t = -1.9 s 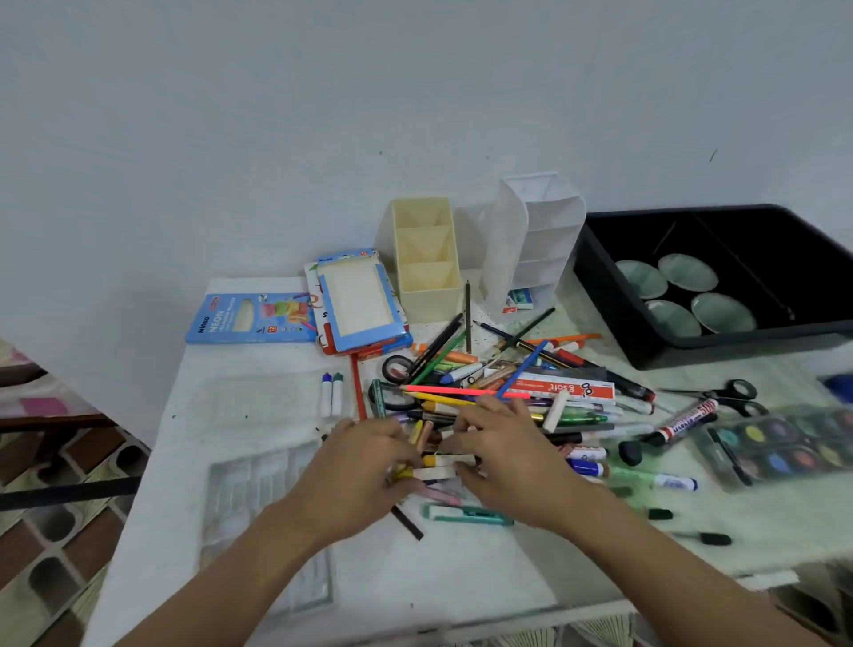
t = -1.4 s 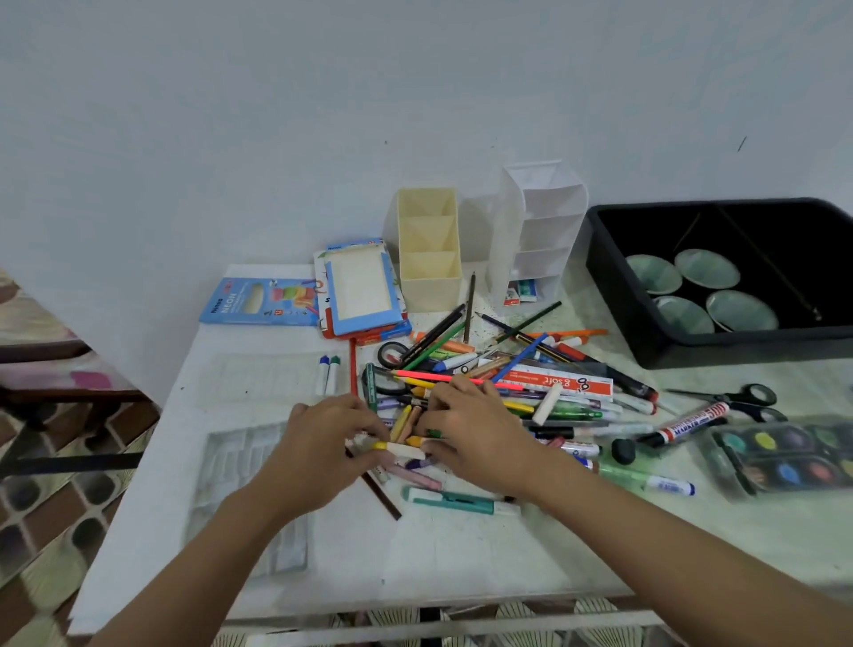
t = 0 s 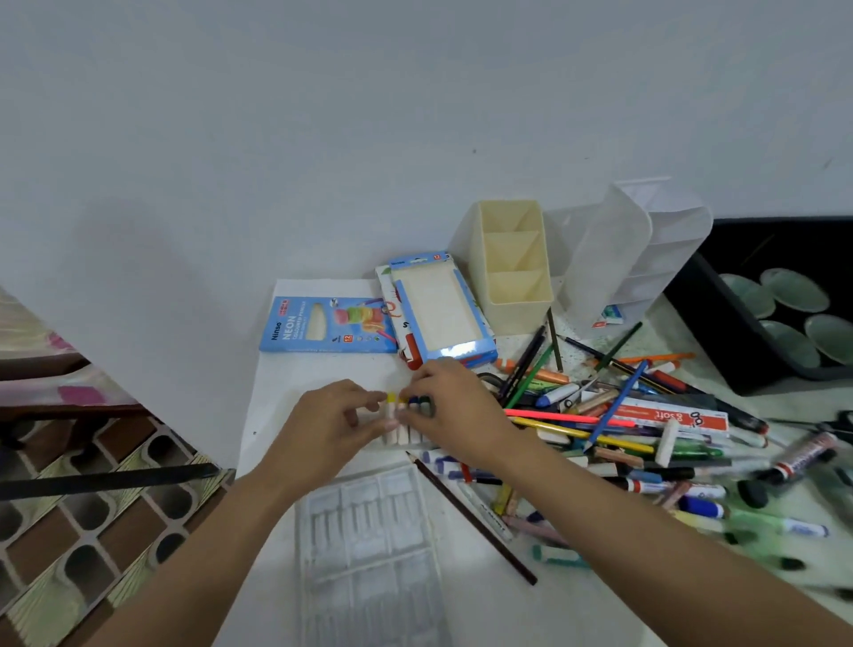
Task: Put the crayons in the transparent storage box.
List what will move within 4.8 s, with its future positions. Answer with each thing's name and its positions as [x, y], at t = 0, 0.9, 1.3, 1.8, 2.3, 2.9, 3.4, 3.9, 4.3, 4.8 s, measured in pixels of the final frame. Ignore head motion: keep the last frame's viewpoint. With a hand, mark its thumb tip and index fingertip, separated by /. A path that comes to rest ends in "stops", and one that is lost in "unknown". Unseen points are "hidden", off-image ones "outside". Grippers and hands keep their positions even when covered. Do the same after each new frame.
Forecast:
white crayon with green tip: hidden hidden hidden [591, 489] [581, 488] [473, 416] [368, 416] stops
white crayon with black tip: hidden hidden hidden [579, 471] [603, 473] [535, 416] [391, 410] [380, 423] stops
left hand: [397, 418]/[392, 395] [397, 426]/[392, 394] [396, 420]/[390, 385] [536, 466]/[537, 462] [563, 487]/[571, 465] [448, 394]/[451, 398] [382, 394]/[368, 405] [374, 418]/[367, 393] [377, 434]/[379, 391] [378, 433]/[377, 390]
right hand: [393, 410]/[396, 396] [400, 419]/[409, 409] [422, 406]/[410, 386] [621, 426]/[610, 425] [615, 489]/[601, 461] [531, 411]/[526, 402] [386, 395]/[387, 376] [372, 413]/[375, 394] [375, 426]/[381, 409] [384, 428]/[379, 408]

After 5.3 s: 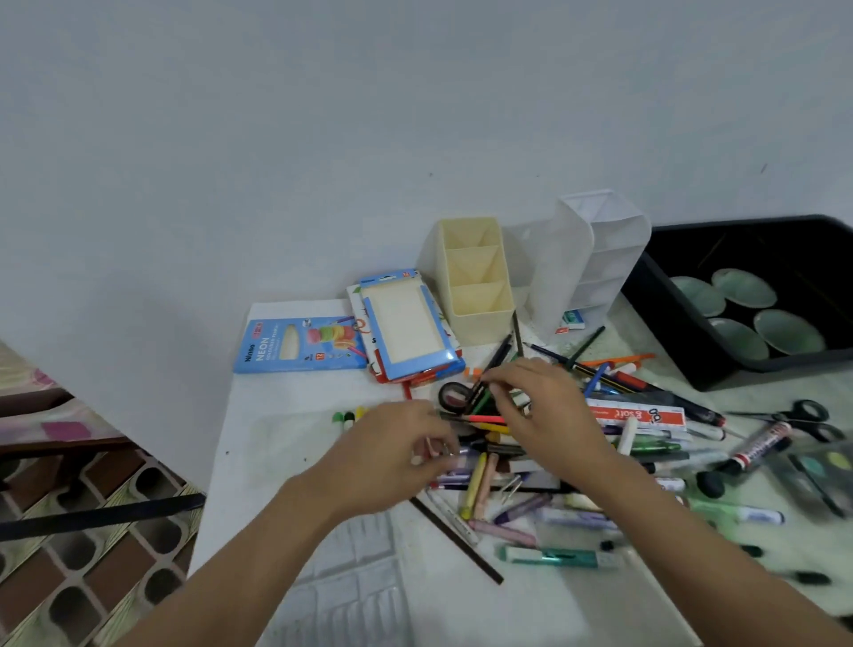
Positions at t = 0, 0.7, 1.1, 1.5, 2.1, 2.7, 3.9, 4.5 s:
white crayon with dark red tip: hidden [532, 464] [422, 445] [312, 425] [314, 441] stops
white crayon with blue tip: [523, 400] [523, 400] [482, 386] [371, 406] [330, 429] [325, 438] stops
left hand: [460, 460]/[460, 454] [529, 465]/[527, 455] [457, 414]/[456, 405] [306, 407]/[311, 414] [317, 423]/[317, 413] [313, 451]/[321, 432] [489, 440]/[494, 430] [510, 447]/[512, 426]
right hand: [495, 388]/[482, 382] [521, 397]/[505, 392] [482, 384]/[476, 383] [369, 405]/[365, 386] [332, 418]/[321, 393] [321, 444]/[322, 425] [548, 403]/[543, 404] [565, 456]/[555, 413]

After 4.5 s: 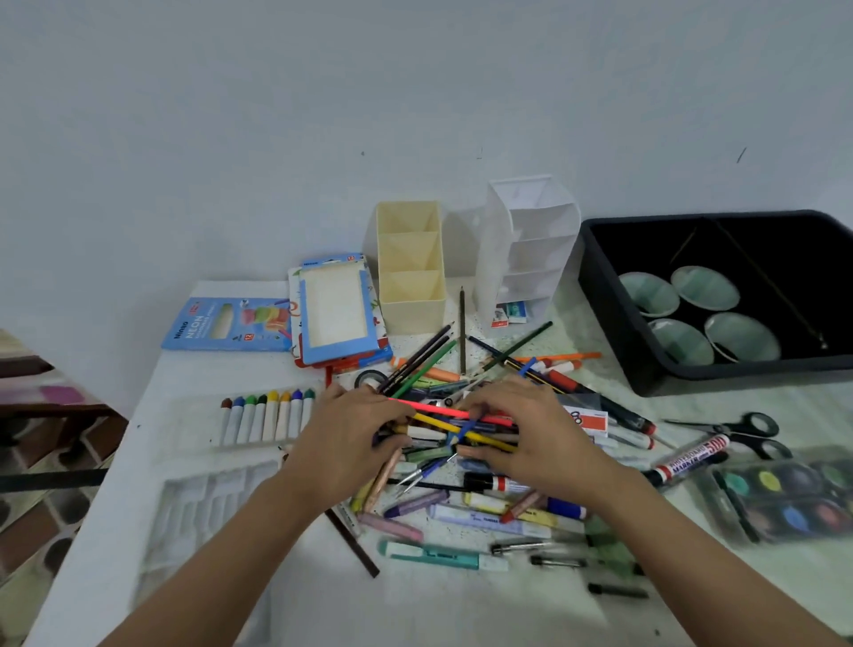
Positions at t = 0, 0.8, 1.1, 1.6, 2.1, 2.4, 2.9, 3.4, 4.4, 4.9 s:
white crayon with ochre tip: [420, 432] [389, 383] [361, 392] [331, 434] [274, 428] [244, 425] [200, 420] [201, 431] [204, 424] [204, 424]
off-white crayon: [344, 508] [344, 508] [344, 508] [344, 508] [344, 508] [344, 508] hidden hidden [345, 509] [295, 475]
peach crayon: [382, 480] [382, 480] [382, 480] [382, 480] [382, 480] hidden hidden hidden [362, 482] [322, 483]
yellow pencil: [464, 432] [455, 426] [451, 425] [447, 430] [443, 435] stops
left hand: [411, 440]/[415, 419] [385, 362]/[399, 354] [378, 386]/[389, 375] [350, 405]/[361, 394] [299, 391]/[303, 386] [220, 396]/[216, 397] [208, 391]/[209, 386] [212, 421]/[217, 412] [333, 512]/[339, 496] [290, 475]/[287, 464]
right hand: [463, 454]/[458, 409] [472, 418]/[476, 393] [468, 405]/[478, 388] [399, 465]/[398, 464] [347, 433]/[339, 425] [285, 414]/[280, 404] [269, 424]/[268, 404] [274, 428]/[267, 408] [351, 467]/[373, 477] [352, 447]/[366, 460]

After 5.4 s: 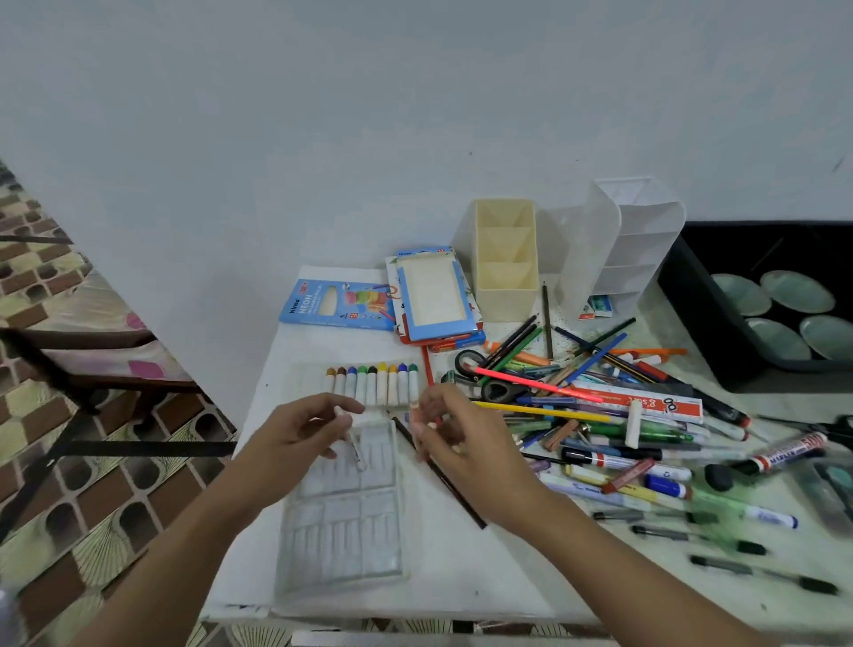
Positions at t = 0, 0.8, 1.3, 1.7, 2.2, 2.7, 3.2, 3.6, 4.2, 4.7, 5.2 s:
off-white crayon: [350, 440] [367, 456] [374, 457] stops
peach crayon: [418, 430] [385, 460] stops
yellow crayon: [465, 441] [465, 441] [465, 436] [464, 432] [463, 428] [485, 425] [493, 420] [467, 414] [378, 445] [370, 455] [370, 463]
gray crayon: hidden hidden hidden hidden hidden hidden [451, 391] [408, 372] [354, 439] [359, 455] [360, 452]
left hand: [348, 419]/[364, 415] [380, 436]/[382, 415] [376, 473]/[387, 448] [380, 470]/[390, 443] [451, 428]/[460, 409] [448, 434]/[458, 411] [446, 423]/[451, 420] [412, 363]/[412, 358] [359, 426]/[354, 427] [360, 466]/[367, 438] [363, 478]/[370, 465]
right hand: [418, 423]/[418, 415] [396, 462]/[377, 452] [406, 476]/[391, 457] [426, 464]/[404, 449] [446, 440]/[463, 415] [484, 423]/[490, 397] [493, 419]/[498, 397] [469, 410]/[475, 386] [384, 439]/[383, 415] [368, 447]/[370, 414] [365, 455]/[372, 447]

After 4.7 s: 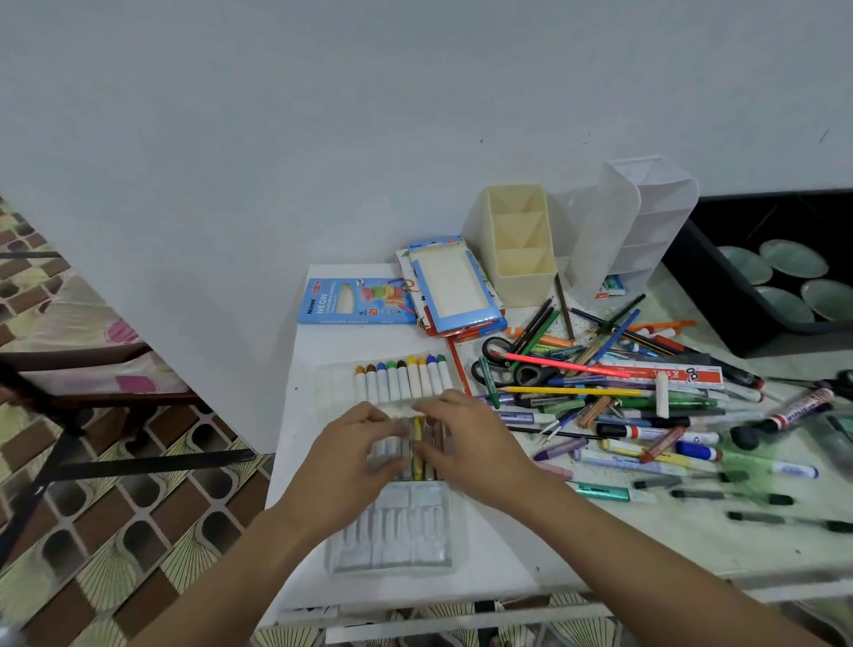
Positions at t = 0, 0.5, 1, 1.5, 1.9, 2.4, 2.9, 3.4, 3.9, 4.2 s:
pink crayon: [550, 468] [550, 468] [554, 468] [557, 468] [532, 445] [376, 421] [380, 453] stops
purple crayon: [560, 448] [560, 448] [560, 448] [525, 440] [495, 434] [456, 425] [397, 448] stops
left hand: [408, 460]/[411, 431] [413, 471]/[417, 458] [419, 463]/[415, 433] [550, 462]/[548, 462] [524, 441]/[520, 439] [382, 426]/[383, 395] [393, 457]/[400, 433] [391, 464]/[392, 438] [389, 458]/[393, 426] [422, 435]/[430, 425]
right hand: [415, 441]/[410, 408] [412, 449]/[415, 441] [445, 434]/[442, 437] [571, 452]/[558, 451] [553, 440]/[543, 435] [454, 419]/[451, 401] [391, 442]/[396, 423] [390, 456]/[392, 437] [396, 453]/[396, 438] [476, 429]/[460, 420]

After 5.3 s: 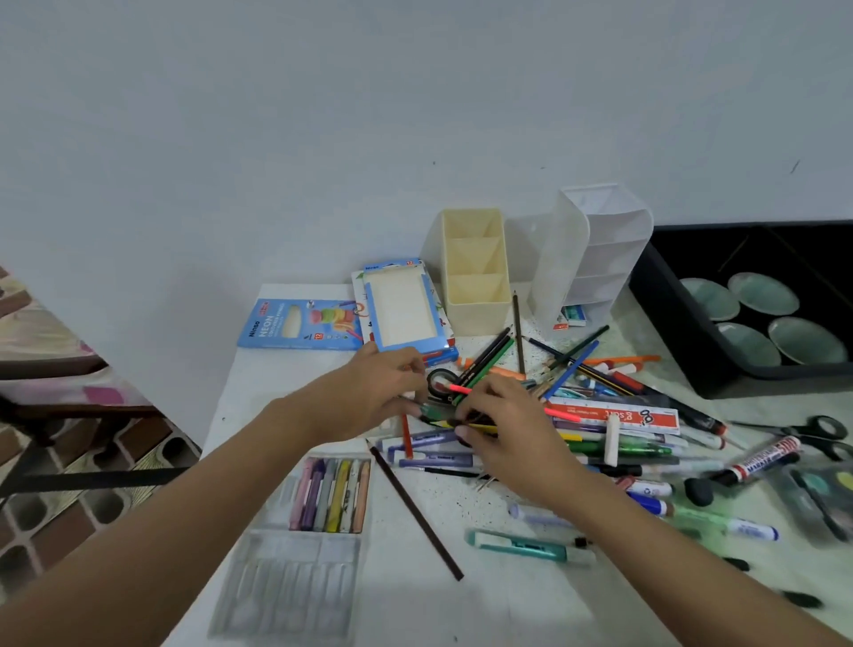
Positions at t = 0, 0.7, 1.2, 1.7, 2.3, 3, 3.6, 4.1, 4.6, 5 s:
green crayon: [429, 411] [255, 487] [243, 496] [246, 503] [255, 500] [255, 499] hidden hidden hidden [298, 494]
black crayon: [467, 424] [293, 474] [285, 498] [285, 492] stops
purple and white highlighter: [417, 440] [417, 440] [417, 440] [417, 440] [417, 440] [417, 440] [404, 442] [406, 444] [410, 436] [464, 388]
purple and white highlighter: [433, 459] [433, 459] [433, 459] [433, 459] [433, 459] [433, 459] [417, 458] [431, 458] [445, 452] [529, 387]
left hand: [422, 406]/[418, 403] [278, 484]/[264, 470] [265, 503]/[273, 468] [274, 486]/[291, 464] [271, 499]/[290, 482] [280, 485]/[295, 465] [389, 439]/[401, 423] [399, 450]/[404, 428] [404, 437]/[400, 433] [467, 347]/[464, 351]
right hand: [457, 428]/[457, 419] [295, 453]/[297, 442] [285, 485]/[288, 446] [285, 497]/[290, 460] [282, 506]/[294, 493] [310, 494]/[302, 467] [431, 474]/[425, 462] [456, 456]/[427, 435] [476, 446]/[446, 441] [520, 372]/[521, 376]

